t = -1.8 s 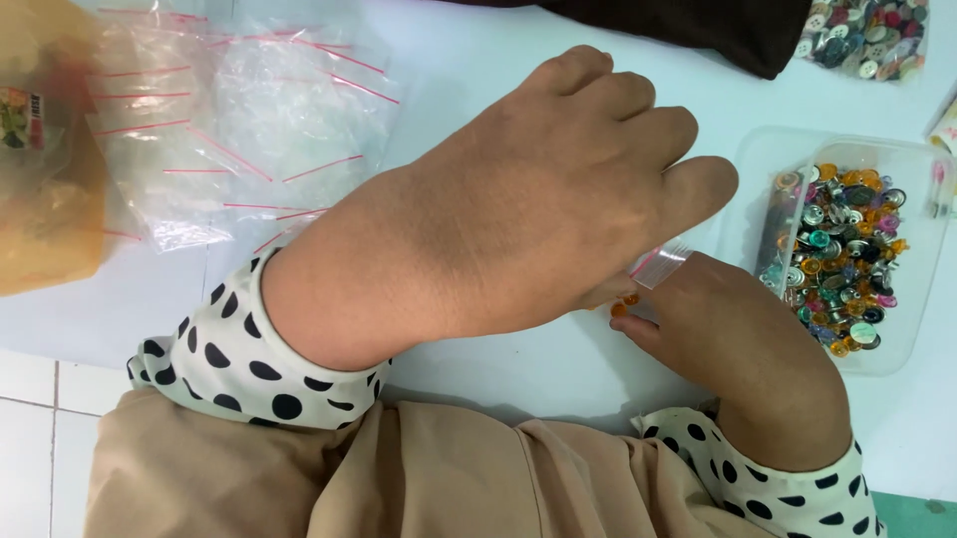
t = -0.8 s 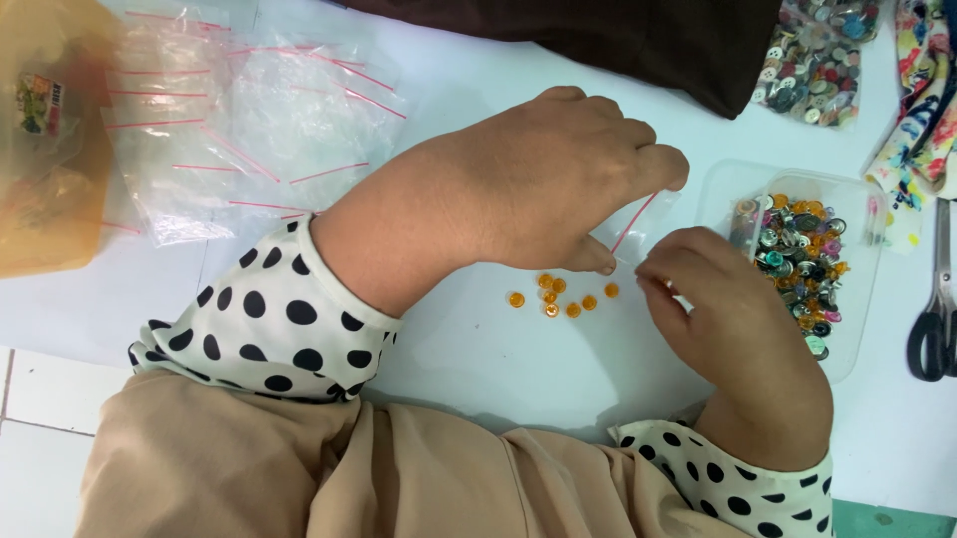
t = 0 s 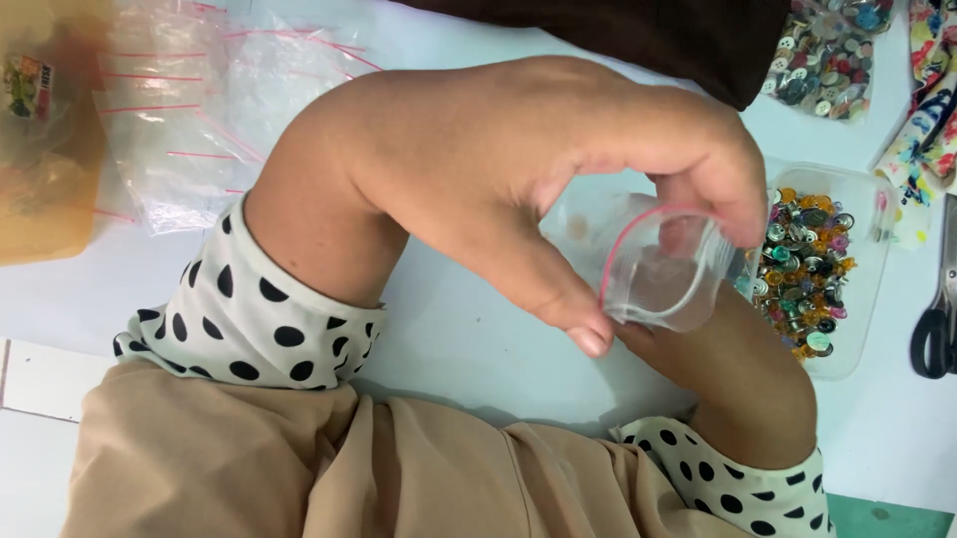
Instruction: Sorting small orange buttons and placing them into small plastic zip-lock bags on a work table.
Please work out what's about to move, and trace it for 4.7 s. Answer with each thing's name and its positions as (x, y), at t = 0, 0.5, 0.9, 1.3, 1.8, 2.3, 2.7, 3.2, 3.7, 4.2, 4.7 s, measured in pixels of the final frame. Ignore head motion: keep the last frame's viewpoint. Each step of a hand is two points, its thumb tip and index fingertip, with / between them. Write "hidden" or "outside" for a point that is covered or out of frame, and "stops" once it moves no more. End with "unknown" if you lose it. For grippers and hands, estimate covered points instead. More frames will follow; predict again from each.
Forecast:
small clear zip-lock bag with red seal: (650, 262) (648, 214) (653, 264) (656, 348) (655, 237) (658, 277) (653, 270) (642, 204) (649, 209) (660, 246) (611, 166)
small orange button: (563, 278) (563, 278) (563, 278) (563, 278) (563, 278) (563, 278) (590, 287) (637, 303) (712, 328) hidden hidden
small orange button: (579, 303) (579, 303) (579, 303) (600, 297) (629, 290) (667, 279) hidden hidden hidden hidden hidden
left hand: (606, 354)/(731, 237) (618, 267)/(672, 192) (621, 316)/(677, 254) (601, 418)/(714, 358) (614, 292)/(690, 218) (619, 326)/(681, 272) (601, 340)/(720, 260) (606, 269)/(681, 189) (607, 284)/(691, 196) (621, 307)/(703, 229) (585, 257)/(672, 139)
right hand: (617, 317)/(642, 288) (638, 274)/(637, 271) (692, 278)/(704, 278) (602, 310)/(616, 291) (582, 313)/(561, 309) (676, 296)/(698, 296) (594, 286)/(586, 278) (573, 304)/(561, 299) (699, 327)/(720, 317) (746, 266)/(784, 253) (527, 314)/(532, 272)

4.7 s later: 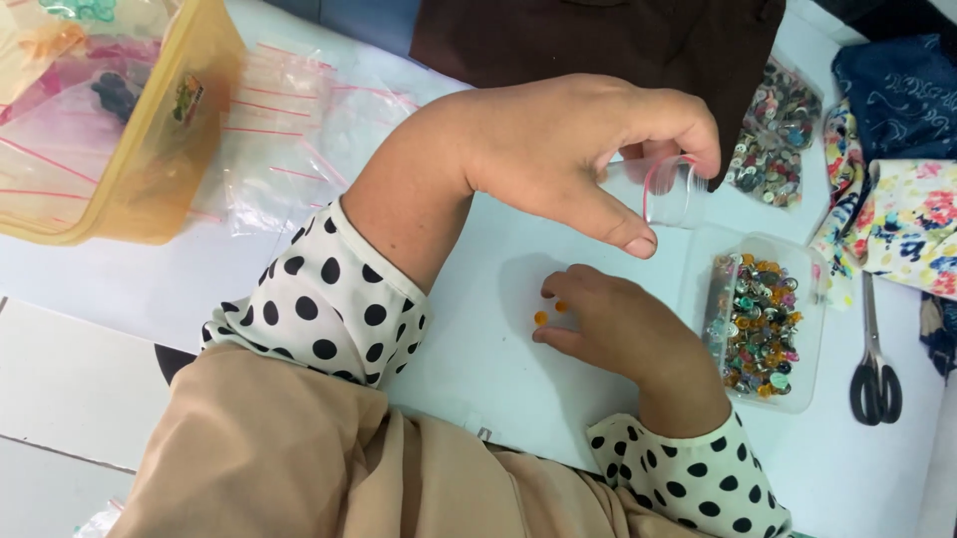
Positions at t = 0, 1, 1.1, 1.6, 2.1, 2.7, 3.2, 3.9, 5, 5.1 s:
small clear zip-lock bag with red seal: (661, 191) (660, 222) (673, 193) (704, 163) (745, 119) (750, 133) (742, 147) (692, 165) (687, 256) (616, 285)
left hand: (640, 250)/(700, 178) (655, 256)/(711, 203) (673, 222)/(739, 161) (759, 142)/(866, 46) (734, 182)/(783, 114) (739, 191)/(789, 126) (722, 181)/(766, 136) (719, 148)/(733, 142) (632, 277)/(660, 274) (528, 324)/(555, 322)
right hand: (546, 336)/(550, 301) (760, 229)/(773, 221) (772, 214)/(781, 215) (687, 225)/(687, 177) (771, 191)/(769, 160) (736, 189)/(742, 160) (718, 188)/(721, 163) (726, 177)/(726, 172) (760, 256)/(715, 252) (662, 282)/(645, 271)

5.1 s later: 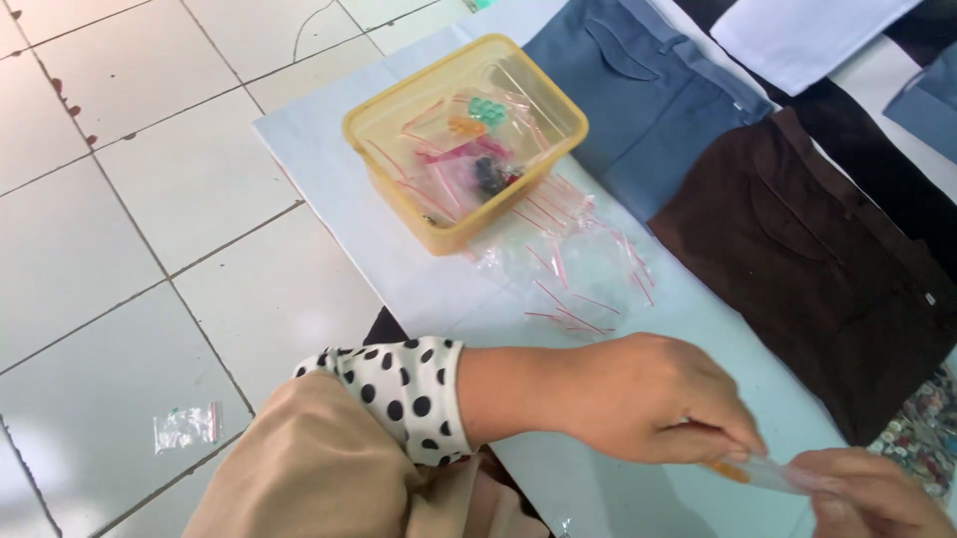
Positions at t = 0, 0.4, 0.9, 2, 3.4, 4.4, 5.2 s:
small clear zip-lock bag with red seal: (760, 472) (573, 231) (501, 168) stops
small clear zip-lock bag with red seal: hidden hidden hidden (555, 281) outside outside outside
left hand: (737, 446)/(755, 458) (503, 208)/(523, 194) (452, 303)/(470, 290) (557, 278)/(554, 277) outside outside outside
right hand: (819, 488)/(802, 472) (592, 227)/(596, 225) (546, 354)/(540, 343) outside outside outside outside

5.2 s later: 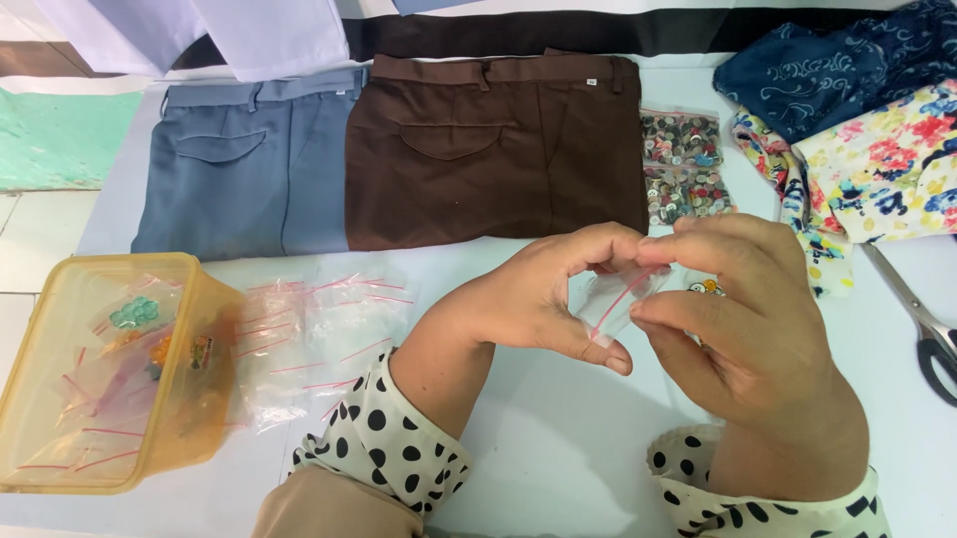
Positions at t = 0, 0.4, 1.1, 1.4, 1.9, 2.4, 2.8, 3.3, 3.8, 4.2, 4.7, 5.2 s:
small clear zip-lock bag with red seal: (616, 299) (621, 302) (619, 308) (623, 308) (642, 326) (648, 337) (651, 339) (647, 338) (652, 342) (640, 320) (646, 341) (642, 332)
small orange button: hidden hidden hidden hidden hidden hidden hidden hidden hidden (738, 300) (683, 341) (605, 321)
left hand: (622, 369)/(659, 262) (616, 370)/(657, 259) (632, 368)/(655, 284) (628, 379)/(660, 275) (636, 395)/(680, 295) (639, 408)/(686, 305) (643, 409)/(685, 308) (639, 407)/(680, 309) (649, 408)/(688, 315) (643, 375)/(678, 297) (650, 388)/(680, 326) (644, 379)/(675, 316)
right hand: (653, 292)/(645, 315) (674, 287)/(659, 305) (658, 319)/(650, 336) (763, 325)/(768, 306) (756, 303)/(729, 288) (730, 303)/(724, 288) (700, 338)/(706, 344) (748, 348)/(712, 339) (733, 352)/(733, 360) (743, 304)/(742, 293) (687, 347)/(689, 329) (752, 352)/(739, 351)

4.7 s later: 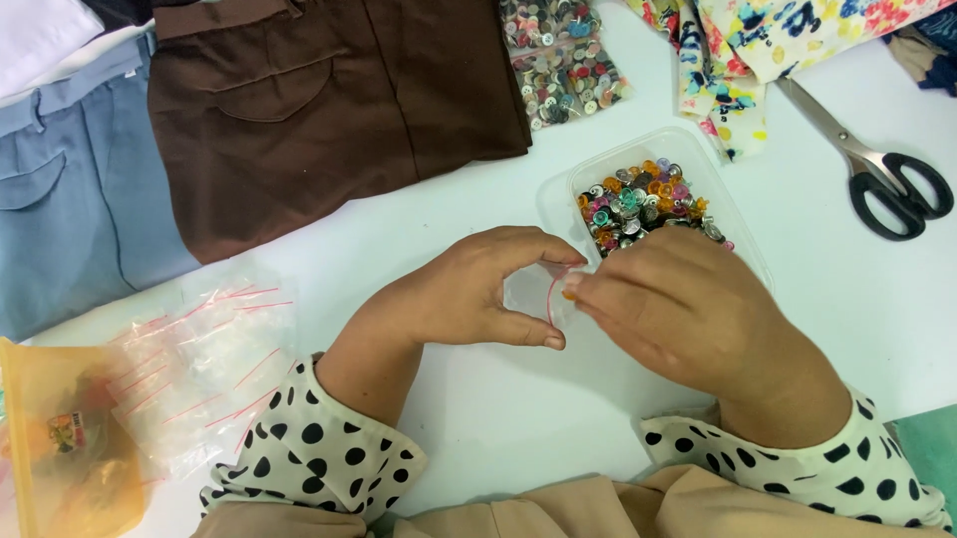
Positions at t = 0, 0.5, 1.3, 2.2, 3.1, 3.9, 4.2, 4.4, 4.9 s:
small clear zip-lock bag with red seal: (544, 294) (533, 290) (535, 298) (549, 330) (548, 332) (541, 299) (493, 290) (479, 291) (443, 294)
small orange button: (570, 294) (488, 287) (484, 283) hidden hidden hidden hidden hidden hidden
left hand: (558, 347)/(580, 265) (545, 343)/(568, 258) (544, 356)/(568, 264) (560, 383)/(583, 289) (562, 384)/(582, 292) (554, 348)/(569, 264) (490, 316)/(489, 267) (447, 304)/(475, 286) (435, 307)/(448, 304)
right hand: (579, 299)/(571, 281) (679, 260)/(667, 261) (681, 232)/(682, 244) (677, 228)/(691, 238) (677, 245)/(679, 247) (670, 254)/(674, 259) (661, 259)/(652, 245) (652, 270)/(644, 224) (506, 428)/(495, 377)

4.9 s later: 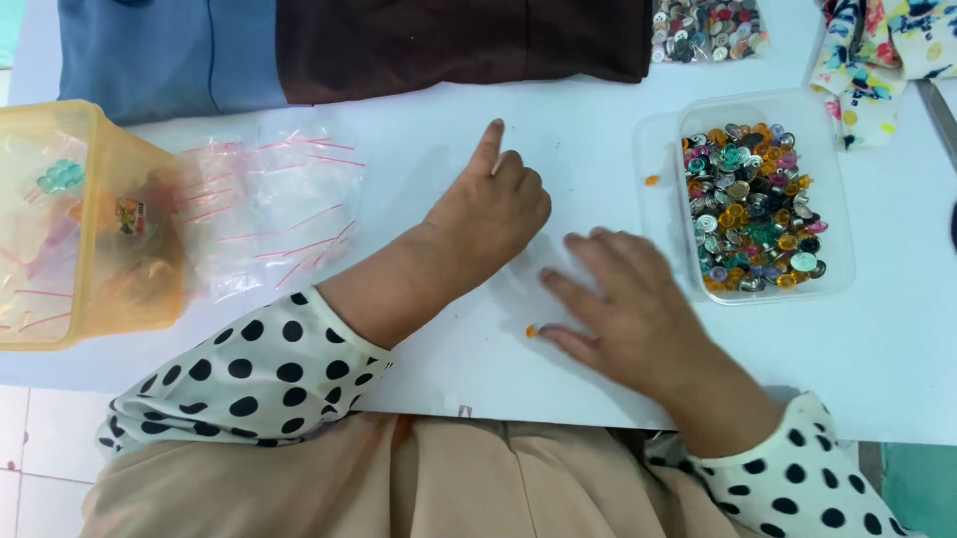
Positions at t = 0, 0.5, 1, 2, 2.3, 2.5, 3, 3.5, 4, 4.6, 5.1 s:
small clear zip-lock bag with red seal: (505, 200) (471, 193) (470, 186) (342, 154) stops
left hand: (501, 204)/(513, 206) (465, 213)/(466, 162) (456, 211)/(458, 153) (451, 349)/(456, 339) (467, 324)/(471, 320) (491, 247)/(500, 241) (539, 261)/(541, 237) (753, 211)/(748, 194) (743, 184)/(734, 190) (732, 193)/(731, 201) (579, 210)/(590, 200)
right hand: (540, 331)/(548, 275) (518, 223)/(520, 204) (561, 144)/(563, 116) (621, 102)/(628, 65) (580, 147)/(567, 132) (545, 218)/(527, 210) (587, 221)/(586, 212) (802, 221)/(811, 198) (800, 221)/(818, 202) (832, 206)/(849, 201) (672, 253)/(674, 242)

